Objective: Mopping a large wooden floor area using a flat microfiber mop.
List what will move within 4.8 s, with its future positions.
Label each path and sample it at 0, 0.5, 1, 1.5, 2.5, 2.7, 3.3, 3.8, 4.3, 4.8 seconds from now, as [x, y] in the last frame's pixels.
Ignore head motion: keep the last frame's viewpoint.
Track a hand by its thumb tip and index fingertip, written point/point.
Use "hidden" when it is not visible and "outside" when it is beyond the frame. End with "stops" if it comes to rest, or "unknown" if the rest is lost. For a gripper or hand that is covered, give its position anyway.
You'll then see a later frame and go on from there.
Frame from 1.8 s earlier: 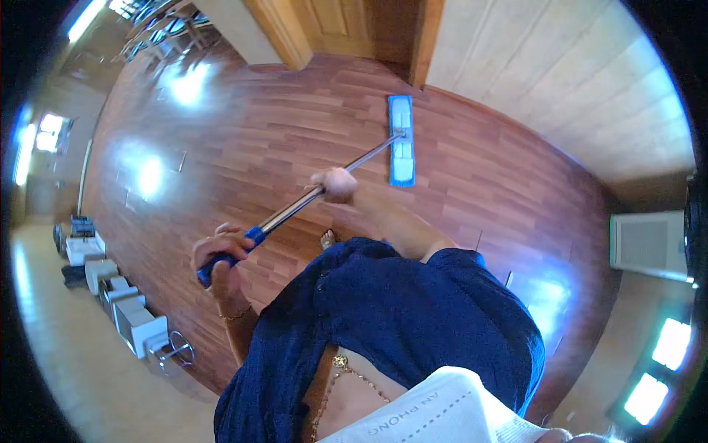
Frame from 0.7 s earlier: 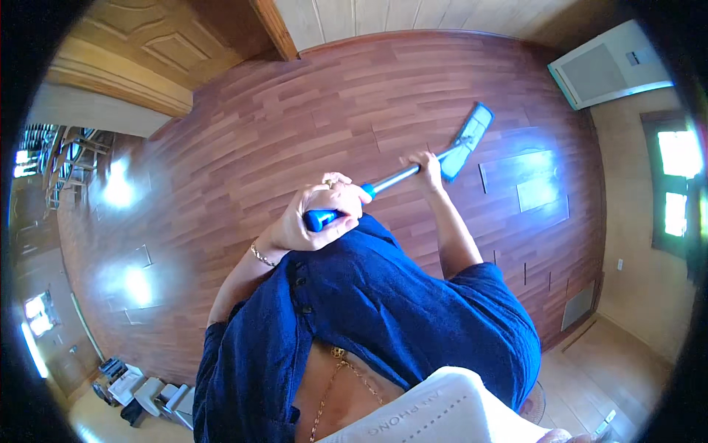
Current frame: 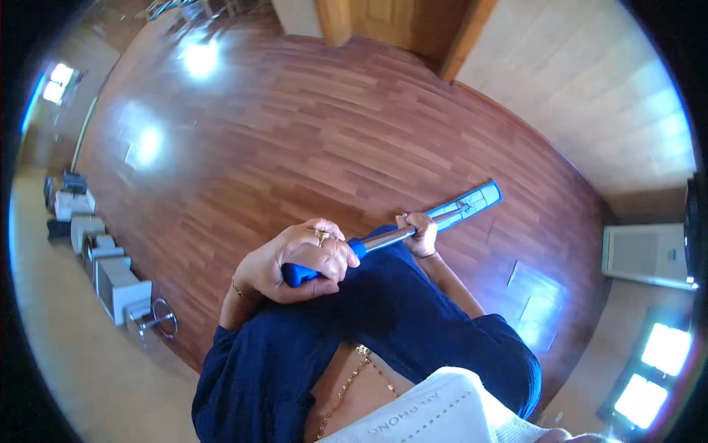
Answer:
blue flat mop with metal handle: [460, 208] [333, 171] [233, 218] [228, 286] [264, 131] [299, 132] [394, 187] [460, 259] [481, 315] [445, 362]
left hand: [336, 289]/[332, 286] [300, 340]/[289, 343] [309, 331]/[304, 337] [337, 371]/[332, 378] [294, 225]/[291, 228] [299, 228]/[294, 234] [304, 251]/[306, 246] [349, 269]/[350, 267] [353, 330]/[350, 333] [334, 374]/[330, 373]
right hand: [398, 217]/[411, 230] [311, 225]/[326, 223] [277, 265]/[278, 261] [295, 332]/[290, 320] [274, 184]/[281, 178] [297, 176]/[305, 169] [359, 191]/[367, 193] [408, 235]/[412, 241] [410, 289]/[418, 293] [395, 317]/[404, 326]

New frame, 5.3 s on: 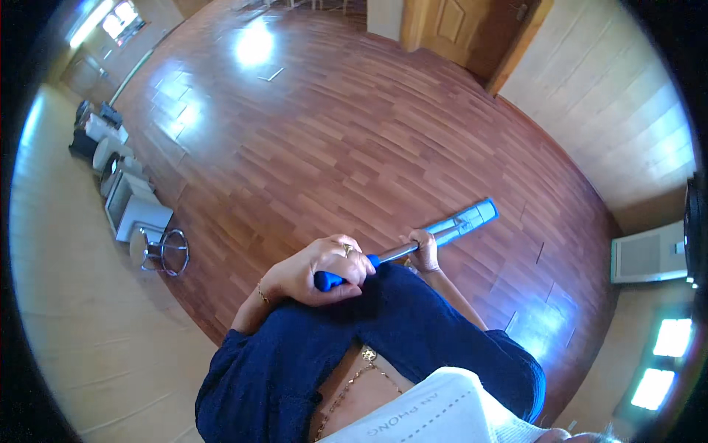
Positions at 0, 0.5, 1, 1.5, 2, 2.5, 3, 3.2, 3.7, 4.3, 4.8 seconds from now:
blue flat mop with metal handle: [457, 225] [345, 187] [251, 252] [240, 240] [275, 158] [347, 129] [410, 180] [443, 212] [499, 292] [504, 343] [486, 301]
left hand: [359, 293]/[351, 288] [315, 324]/[306, 329] [329, 383]/[307, 392] [284, 356]/[282, 362] [289, 275]/[285, 278] [304, 248]/[298, 248] [271, 275]/[269, 276] [281, 276]/[278, 276] [367, 279]/[359, 275] [412, 332]/[405, 323] outside/[338, 424]
right hand: [400, 239]/[412, 246] [322, 242]/[338, 236] [286, 308]/[284, 304] [268, 302]/[267, 303] [284, 230]/[285, 227] [316, 198]/[326, 194] [338, 224]/[348, 226] [359, 236]/[368, 241] [416, 271]/[422, 279] [433, 304]/[438, 317] [382, 287]/[397, 295]

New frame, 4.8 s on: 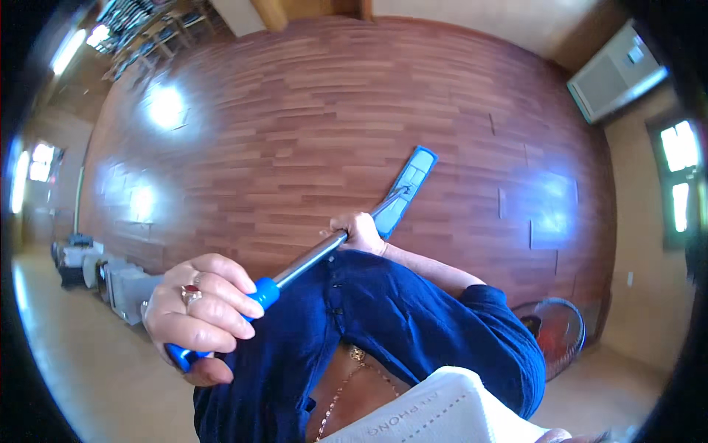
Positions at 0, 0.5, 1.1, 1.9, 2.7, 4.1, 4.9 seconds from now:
blue flat mop with metal handle: [402, 192] [308, 224] [318, 219] [277, 343] [277, 368] [280, 197] [217, 295]
left hand: [242, 380]/[230, 346] [425, 275]/[400, 260] [397, 207]/[388, 207] [327, 273]/[325, 280] [310, 297]/[311, 305] [384, 193]/[381, 190] [287, 246]/[284, 247]
right hand: [324, 236]/[345, 237] [388, 240]/[354, 190] [462, 298]/[469, 274] [401, 311]/[380, 296] [345, 282]/[335, 282] [474, 257]/[472, 242] [321, 256]/[314, 251]

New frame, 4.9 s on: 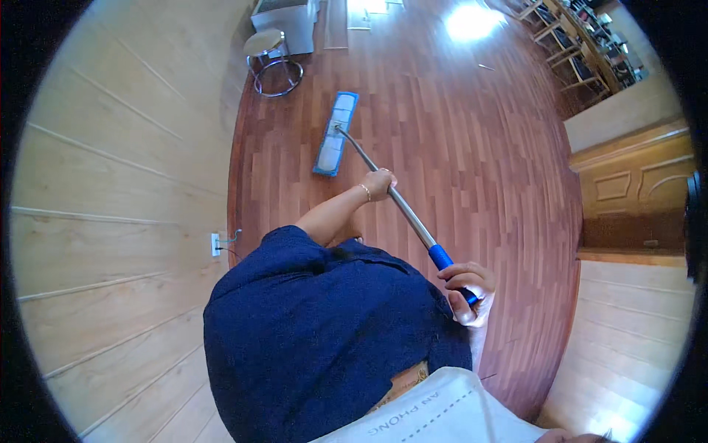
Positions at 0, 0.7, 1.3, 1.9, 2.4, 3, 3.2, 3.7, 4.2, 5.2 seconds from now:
blue flat mop with metal handle: [337, 131] [250, 181] [326, 163] [364, 115] [348, 64] [428, 83] [467, 114] [496, 200] [501, 146] [394, 68]
left hand: [389, 193]/[387, 190] [336, 203]/[325, 208] [401, 201]/[390, 203] [395, 158]/[387, 153] [366, 113]/[367, 113] [448, 176]/[452, 174] [467, 225]/[469, 217] [455, 314]/[458, 310] [484, 244]/[484, 238] [421, 131]/[423, 130]
right hand: [447, 295]/[449, 285] [427, 261]/[420, 257] [504, 287]/[505, 272] [462, 220]/[472, 220] [394, 145]/[407, 148] [510, 214]/[514, 221] [527, 305]/[525, 304] [462, 423]/[471, 413] [531, 303]/[528, 305] [478, 157]/[480, 160]

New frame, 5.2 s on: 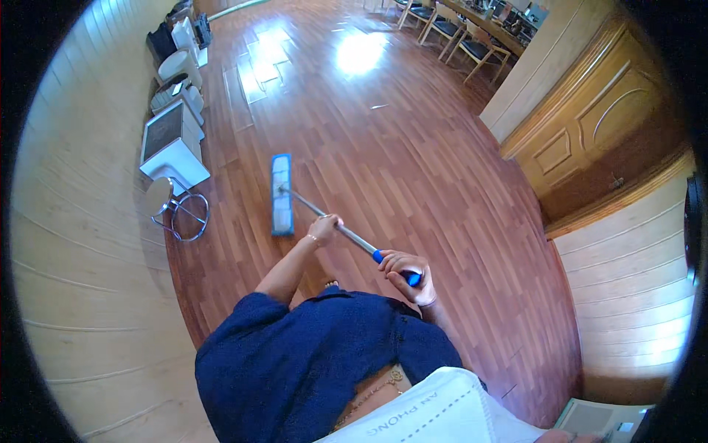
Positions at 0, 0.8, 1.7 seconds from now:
blue flat mop with metal handle: [283, 192] [272, 271] [238, 295]
left hand: [341, 229]/[343, 226] outside unknown
right hand: [391, 274]/[394, 276] [374, 334]/[380, 334] [270, 362]/[278, 354]

